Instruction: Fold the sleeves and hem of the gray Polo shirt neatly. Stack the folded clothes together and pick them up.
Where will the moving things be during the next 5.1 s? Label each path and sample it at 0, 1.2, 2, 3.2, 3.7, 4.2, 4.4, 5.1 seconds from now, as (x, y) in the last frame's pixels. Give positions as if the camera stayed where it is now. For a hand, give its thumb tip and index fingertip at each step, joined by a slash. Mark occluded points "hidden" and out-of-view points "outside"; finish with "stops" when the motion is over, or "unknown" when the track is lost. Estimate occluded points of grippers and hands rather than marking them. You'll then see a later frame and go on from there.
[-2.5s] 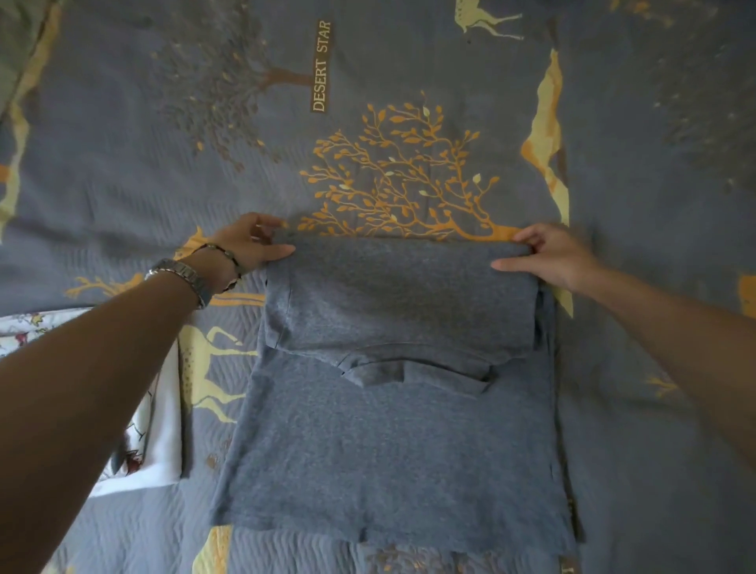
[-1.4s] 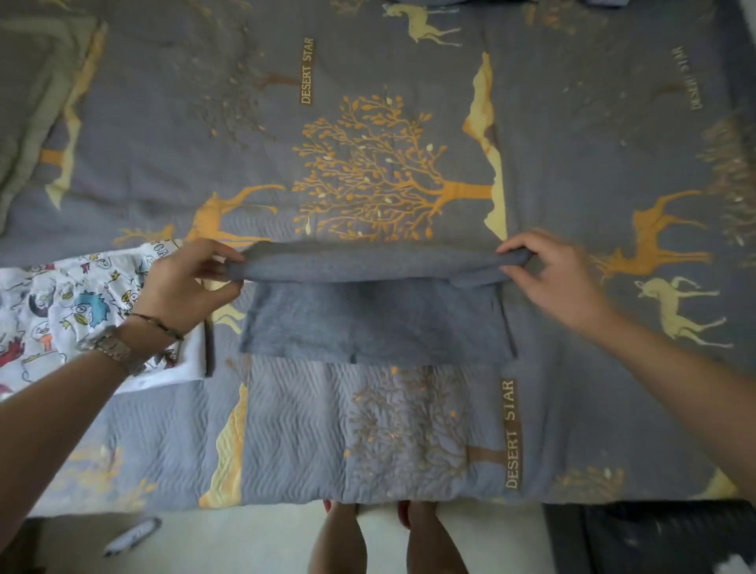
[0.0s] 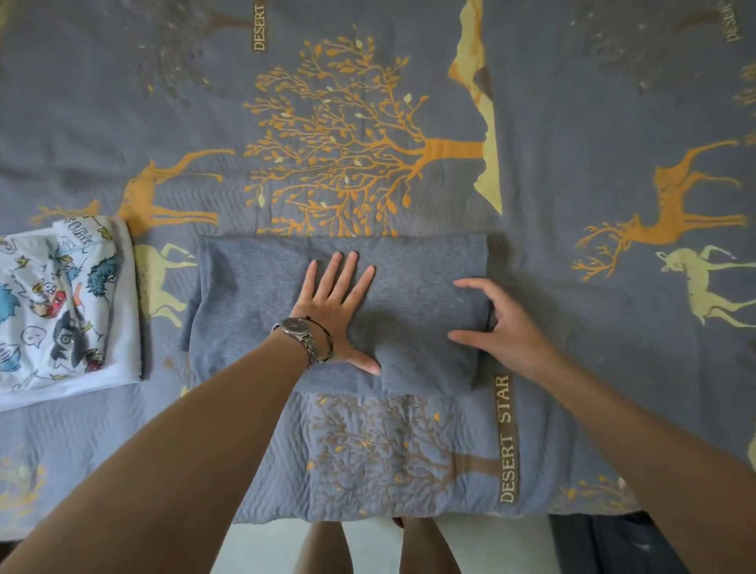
gray polo shirt: (343, 314) (256, 311) (264, 321) (3, 313) outside outside outside outside
stack of cartoon-print and white folded clothes: (57, 310) (57, 310) (57, 310) (57, 310) (33, 330) (15, 328) (6, 328) (22, 327)
left hand: (382, 366)/(371, 262) (175, 312)/(174, 292) (209, 322)/(216, 290) outside outside outside outside outside
right hand: (443, 340)/(450, 287) (183, 321)/(197, 272) (310, 335)/(300, 284) (56, 320)/(34, 276) (42, 330)/(105, 270) outside/(39, 261) outside/(23, 288) (24, 323)/(27, 272)

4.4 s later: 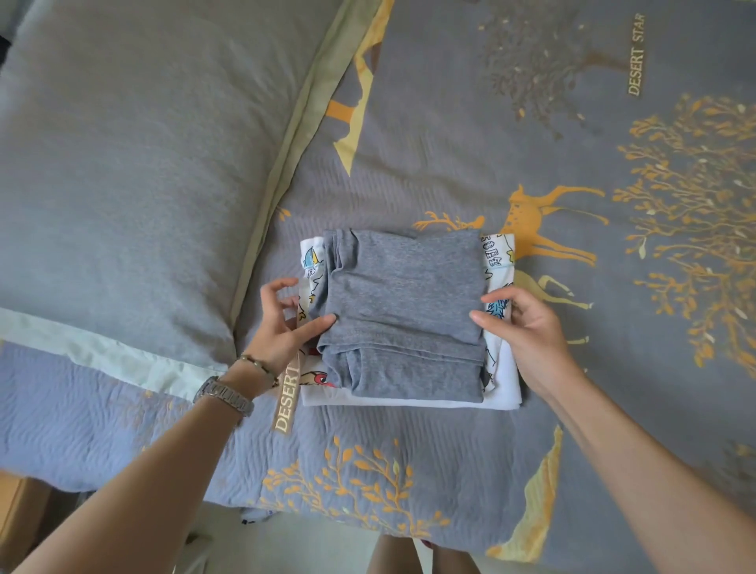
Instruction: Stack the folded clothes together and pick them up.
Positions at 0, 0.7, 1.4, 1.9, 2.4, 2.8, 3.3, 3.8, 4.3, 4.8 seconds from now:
gray polo shirt: (402, 314) (405, 314) (522, 296) hidden hidden hidden hidden hidden hidden outside
stack of cartoon-print and white folded clothes: (409, 329) (411, 328) (529, 323) hidden hidden hidden hidden hidden hidden outside
left hand: (328, 319)/(300, 286) (346, 313)/(358, 276) (476, 309)/(444, 211) unknown
right hand: (466, 318)/(477, 304) (457, 334)/(460, 284) (597, 332)/(612, 236) unknown

